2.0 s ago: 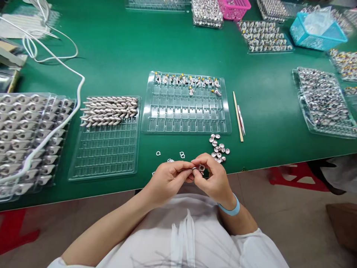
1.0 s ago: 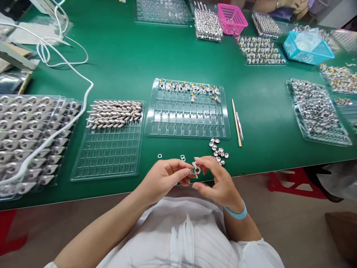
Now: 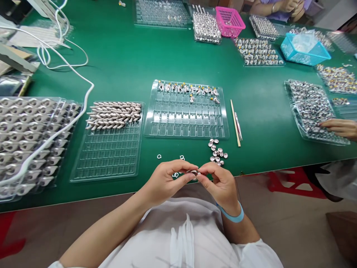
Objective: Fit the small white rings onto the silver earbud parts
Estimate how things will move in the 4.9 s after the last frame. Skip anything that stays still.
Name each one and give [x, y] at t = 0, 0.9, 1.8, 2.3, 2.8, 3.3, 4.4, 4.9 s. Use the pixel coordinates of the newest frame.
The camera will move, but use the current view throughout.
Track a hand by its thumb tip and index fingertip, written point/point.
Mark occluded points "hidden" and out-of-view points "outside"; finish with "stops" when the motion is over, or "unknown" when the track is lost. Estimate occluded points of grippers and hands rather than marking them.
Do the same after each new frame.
left hand: [194, 175]/[198, 172] [196, 169]/[196, 166] [192, 169]/[197, 165] [194, 169]/[198, 165] [194, 169]/[197, 164] [194, 171]/[198, 165] [193, 170]/[196, 164] [193, 170]/[200, 164]
right hand: [199, 177]/[199, 175] [199, 176]/[199, 172] [200, 174]/[198, 171] [201, 171]/[199, 172] [201, 172]/[201, 172] [199, 179]/[198, 176] [198, 167]/[199, 171] [198, 167]/[199, 171]

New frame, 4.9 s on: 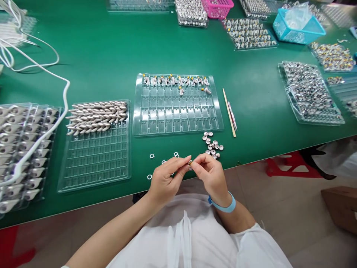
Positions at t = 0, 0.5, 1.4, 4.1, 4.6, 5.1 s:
silver earbud part with yellow tab: [190, 164] [190, 166] [186, 168] [177, 160] [178, 161] [180, 159]
left hand: [187, 167]/[194, 159] [188, 168]/[193, 161] [187, 165]/[189, 165] [178, 156]/[179, 154] [180, 157]/[183, 157] [179, 153]/[183, 152]

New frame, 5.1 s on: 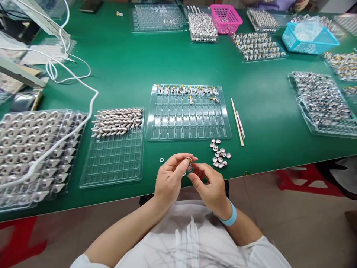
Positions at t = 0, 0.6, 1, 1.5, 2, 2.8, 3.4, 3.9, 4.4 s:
silver earbud part with yellow tab: [189, 165] [197, 165] [196, 169] [195, 170] [192, 171] [189, 170] [190, 171] [195, 170] [195, 172]
left hand: [188, 159]/[192, 158] [194, 163]/[197, 161] [197, 168]/[197, 165] [195, 167]/[197, 167] [194, 168]/[195, 167] [191, 168]/[193, 162] [192, 173]/[194, 156] [194, 172]/[194, 169] [192, 176]/[197, 171]
right hand: [191, 175]/[191, 168] [200, 171]/[199, 164] [202, 173]/[199, 168] [200, 175]/[195, 170] [197, 176]/[194, 168] [195, 178]/[190, 171] [197, 173]/[193, 171] [200, 170]/[194, 171] [200, 172]/[197, 177]

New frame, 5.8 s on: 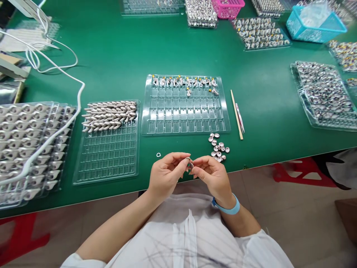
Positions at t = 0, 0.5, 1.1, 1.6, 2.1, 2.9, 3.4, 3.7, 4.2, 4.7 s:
left hand: [189, 160]/[190, 158] [190, 159]/[191, 157] [191, 163]/[194, 156] [188, 162]/[193, 158] [190, 166]/[195, 161] [191, 169]/[194, 167] [191, 169]/[194, 167] [193, 167]/[194, 172] [194, 166]/[190, 174] [194, 163]/[188, 173]

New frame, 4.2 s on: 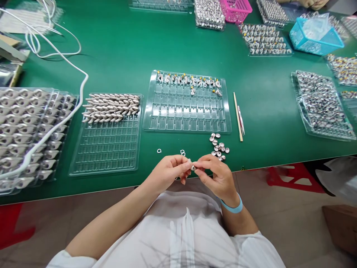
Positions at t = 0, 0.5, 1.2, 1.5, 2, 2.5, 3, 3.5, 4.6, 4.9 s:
left hand: [195, 163]/[190, 172] [196, 161]/[188, 171] [196, 162]/[190, 168] [192, 169]/[197, 164] [190, 167]/[198, 165] [189, 168]/[197, 165] [189, 170]/[198, 166] [188, 171]/[197, 168] stops

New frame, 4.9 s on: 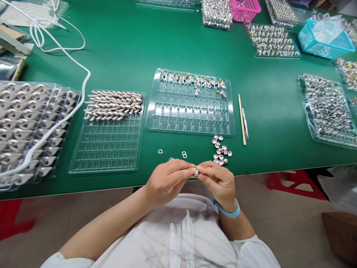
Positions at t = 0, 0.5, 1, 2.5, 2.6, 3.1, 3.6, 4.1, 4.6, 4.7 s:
right hand: [198, 177]/[198, 171] [197, 178]/[196, 171] [197, 179]/[194, 175] [194, 173]/[188, 167] [195, 173]/[188, 169] [197, 175]/[191, 163] [196, 177]/[189, 164] [196, 178]/[188, 169] [196, 174]/[188, 164] [196, 174]/[188, 164]

